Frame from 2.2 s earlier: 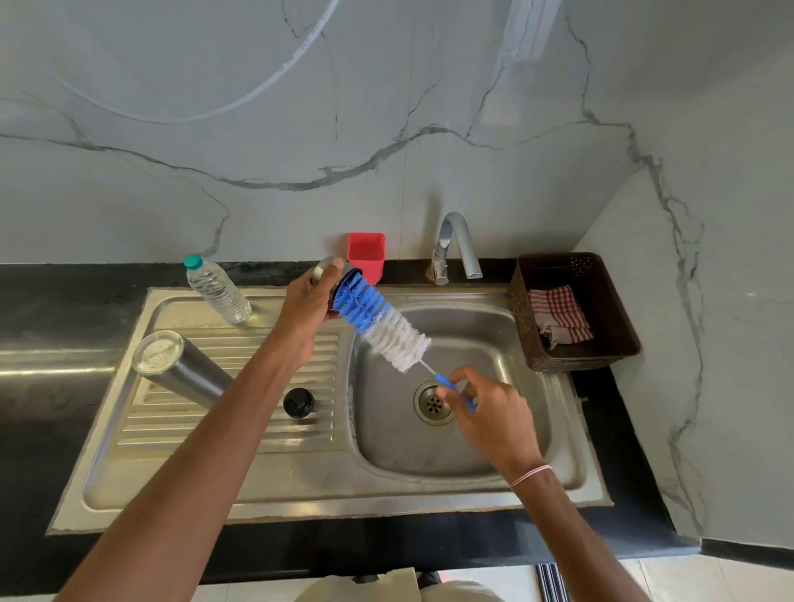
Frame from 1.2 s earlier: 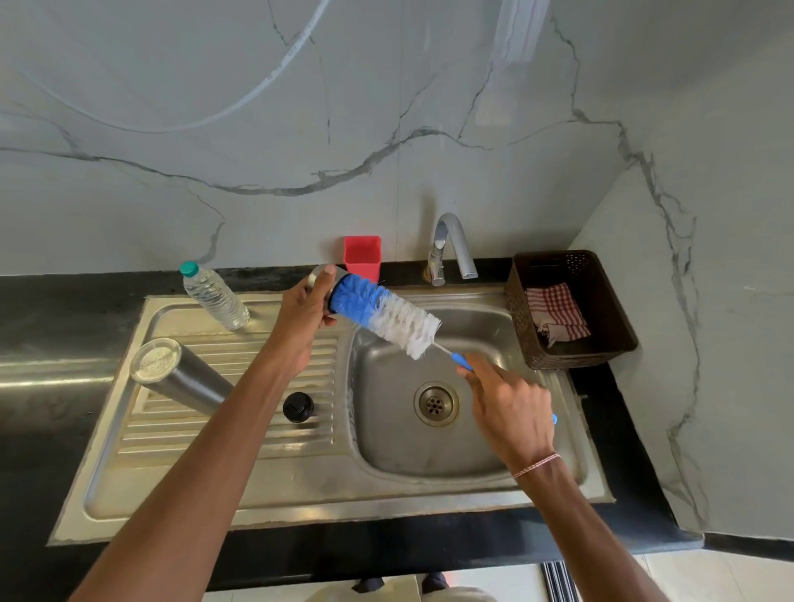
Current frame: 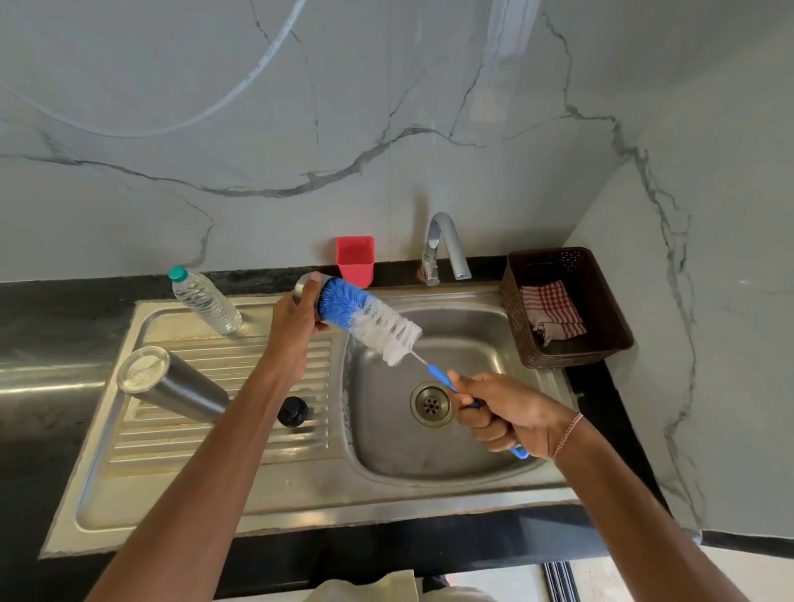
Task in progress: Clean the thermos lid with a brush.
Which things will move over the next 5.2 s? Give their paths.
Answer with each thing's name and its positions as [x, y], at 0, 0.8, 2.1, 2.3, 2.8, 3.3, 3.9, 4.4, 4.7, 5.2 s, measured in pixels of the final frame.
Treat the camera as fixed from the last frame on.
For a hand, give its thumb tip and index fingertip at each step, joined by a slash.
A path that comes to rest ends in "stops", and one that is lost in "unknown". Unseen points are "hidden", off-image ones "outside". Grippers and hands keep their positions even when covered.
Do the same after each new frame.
blue and white bottle brush: [393, 338] [388, 357] [387, 362] [391, 354] [391, 360] [404, 383] [436, 382] [471, 371] [479, 356] [474, 352]
steel thermos lid: [313, 294] [311, 301] [310, 305] [307, 307] [309, 306] [324, 321] [352, 319] [345, 315] [369, 314] [388, 286]
left hand: [319, 276]/[334, 288] [315, 286]/[330, 297] [315, 289]/[329, 301] [312, 288]/[327, 302] [314, 289]/[320, 311] [334, 295]/[335, 329] [364, 306]/[364, 323] [354, 297]/[349, 312] [388, 315]/[370, 293] [406, 309]/[383, 260]
right hand: [451, 363]/[469, 394] [447, 388]/[460, 403] [440, 392]/[448, 411] [460, 398]/[460, 393] [438, 411]/[451, 410] [451, 421]/[460, 453] [484, 410]/[495, 447] [520, 403]/[539, 415] [519, 394]/[538, 414] [509, 395]/[520, 417]

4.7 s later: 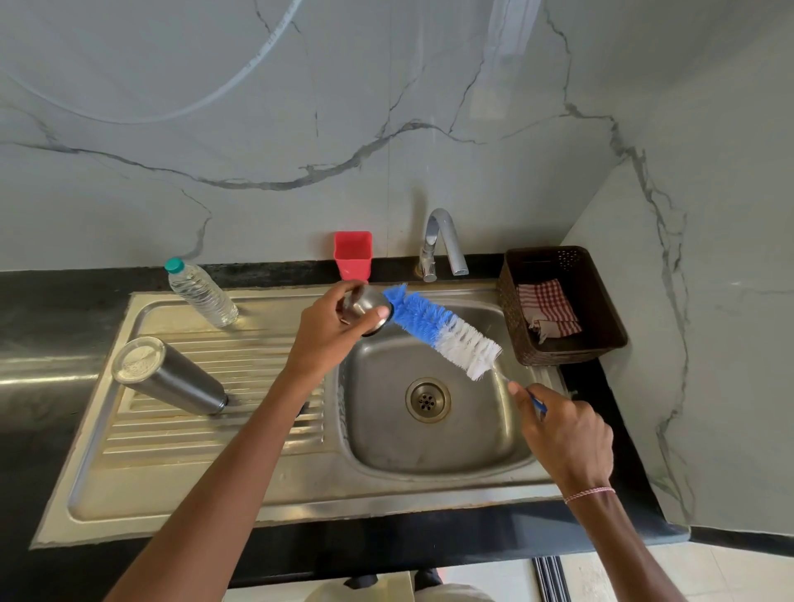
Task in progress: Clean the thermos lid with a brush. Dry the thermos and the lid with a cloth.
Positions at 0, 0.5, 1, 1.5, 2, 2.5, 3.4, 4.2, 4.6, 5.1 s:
blue and white bottle brush: [475, 351] [470, 347] [444, 366] [424, 368] [418, 363] [418, 364] [409, 292] [379, 223] [376, 214] [372, 215]
steel thermos lid: [366, 308] [385, 279] [357, 360] [291, 347] [298, 358] [299, 354] hidden hidden [289, 356] [289, 356]
left hand: [385, 309]/[368, 288] [403, 303]/[381, 254] [372, 379]/[349, 343] [297, 360]/[280, 332] [297, 371]/[294, 336] [302, 367]/[287, 328] [317, 345]/[304, 317] [359, 298]/[340, 257] [364, 301]/[344, 257] [367, 296]/[347, 252]
right hand: [514, 390]/[532, 410] [504, 390]/[515, 413] [476, 404]/[492, 436] [451, 402]/[473, 434] [440, 392]/[464, 424] [441, 392]/[454, 407] [442, 313]/[442, 304] [397, 192]/[401, 187] [386, 199]/[385, 190] [400, 198]/[386, 188]

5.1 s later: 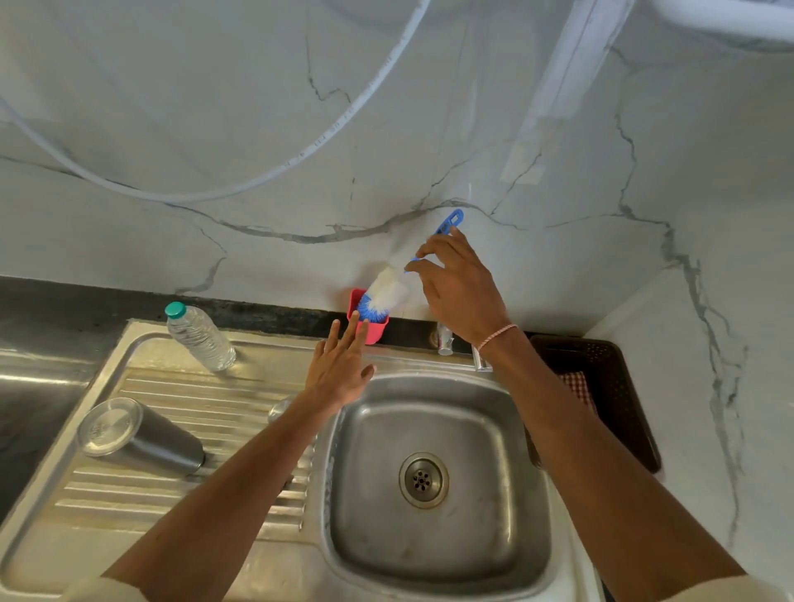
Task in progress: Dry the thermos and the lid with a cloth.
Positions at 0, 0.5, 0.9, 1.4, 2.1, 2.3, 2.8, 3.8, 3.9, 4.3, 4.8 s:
steel thermos body: [141, 439] [141, 439] [141, 439] [141, 439] [141, 439] [141, 439] [141, 439] [141, 439] [141, 439] [141, 439] [164, 436]
red checkered cloth: [576, 390] [576, 390] [564, 395] [570, 385] [534, 437] [492, 456] [366, 478] [320, 508] [310, 522] [286, 519] [303, 508]
left hand: [376, 366]/[363, 316] [449, 424]/[449, 396] [575, 468]/[560, 407] [567, 469]/[553, 409] [513, 417]/[549, 426] [478, 454]/[513, 452] [309, 464]/[345, 464] [262, 406]/[247, 459] [272, 412]/[258, 463] [236, 422]/[234, 401] [155, 454]/[122, 407]
right hand: [430, 277]/[416, 265] [602, 399]/[594, 394] [560, 431]/[565, 404] [588, 399]/[591, 396] [559, 494]/[567, 450] [497, 509]/[511, 431] [403, 475]/[390, 462] [370, 488]/[327, 497] [322, 524]/[311, 521] [321, 493]/[265, 516] [336, 486]/[289, 495]

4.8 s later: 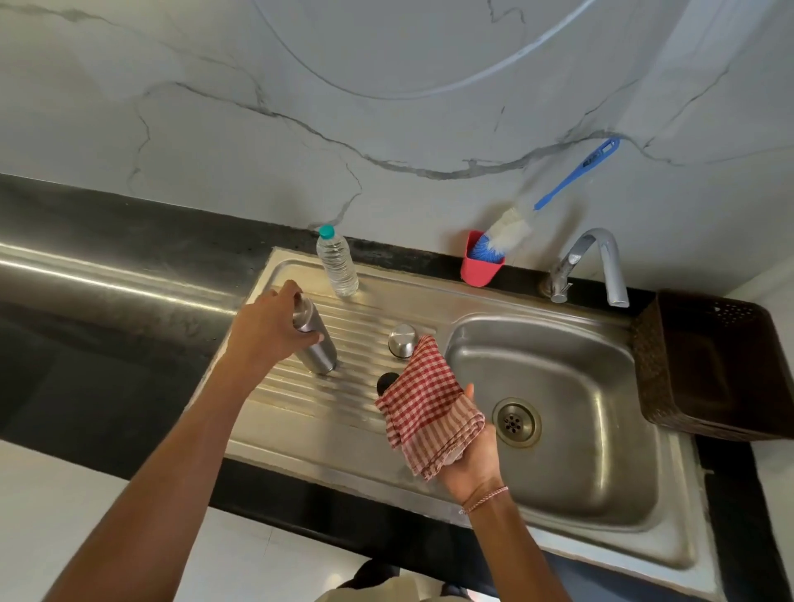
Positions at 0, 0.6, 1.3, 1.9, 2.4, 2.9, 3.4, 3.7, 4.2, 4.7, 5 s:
steel thermos body: [311, 338] [424, 389] [431, 364] [451, 367] [464, 375] [459, 397] [470, 384] [470, 393] [474, 377] [498, 379] [511, 380]
red checkered cloth: [429, 407] [486, 354] [520, 378] [549, 364] [562, 332] [572, 344] [584, 362] [585, 351] [590, 350] [624, 342] [640, 347]
left hand: [322, 338]/[298, 300] [402, 395]/[381, 367] [399, 366]/[399, 355] [441, 380]/[424, 357] [451, 423]/[436, 352] [435, 376]/[450, 400] [464, 438]/[459, 356] [476, 420]/[463, 392] [472, 425]/[458, 342] [514, 419]/[479, 340] [515, 424]/[490, 360]
right hand: [465, 388]/[421, 392] [530, 372]/[482, 357] [530, 378]/[521, 345] [573, 356]/[516, 332] [594, 355]/[532, 332] [584, 369]/[534, 346] [586, 354]/[555, 343] [596, 356]/[560, 341] [596, 353]/[554, 336] [638, 346]/[582, 327] [653, 355]/[591, 332]

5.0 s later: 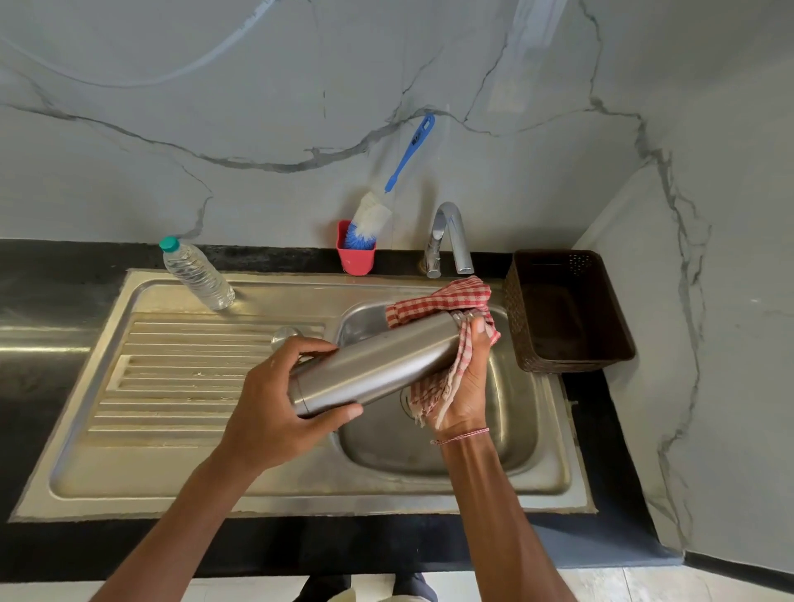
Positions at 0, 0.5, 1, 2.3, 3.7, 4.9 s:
steel thermos body: [378, 364] [382, 356] [398, 351] [413, 344] [430, 328] [383, 386]
red checkered cloth: [459, 310] [440, 363] [436, 361] [435, 358] [414, 364] [338, 398]
left hand: [358, 409]/[331, 350] [346, 398]/[314, 353] [379, 426]/[341, 340] [388, 409]/[345, 338] [377, 348]/[358, 342] [353, 352]/[337, 355]
right hand: [462, 316]/[424, 304] [453, 325]/[416, 306] [441, 315]/[432, 306] [439, 311]/[422, 308] [416, 322]/[391, 326] [370, 405]/[366, 389]

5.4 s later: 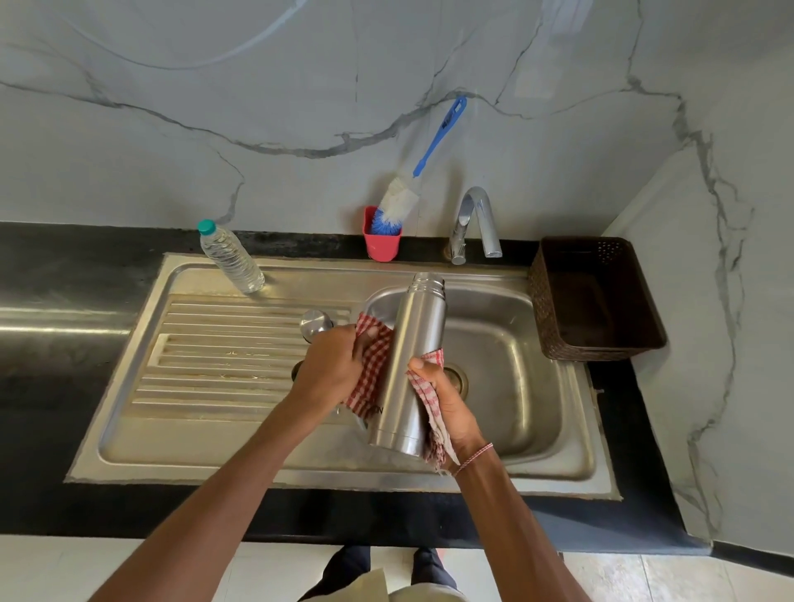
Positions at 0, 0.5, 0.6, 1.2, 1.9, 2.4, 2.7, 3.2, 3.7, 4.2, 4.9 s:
steel thermos body: [411, 366] [390, 385] [387, 387] [376, 350] [382, 357] [374, 339] [388, 350] [372, 328] [371, 340] [384, 318] [368, 279]
red checkered cloth: [372, 370] [352, 406] [342, 410] [410, 401] [371, 420] [400, 381] [355, 413] [411, 383] [394, 431] [417, 379] [411, 365]
left hand: [372, 325]/[361, 349] [366, 268]/[386, 288] [380, 273]/[394, 283] [378, 249]/[374, 255] [384, 265]/[369, 260] [384, 247]/[368, 256] [393, 237]/[385, 229] [368, 237]/[333, 226] [372, 219]/[343, 212] [369, 217]/[327, 213] [345, 168]/[295, 167]
right hand: [401, 368]/[392, 373] [384, 395]/[364, 390] [387, 394]/[360, 386] [382, 378]/[382, 389] [389, 401]/[391, 397] [366, 396]/[385, 357] [389, 393]/[378, 391] [375, 399]/[407, 350] [384, 416]/[381, 394] [376, 388]/[408, 359] [452, 338]/[416, 323]

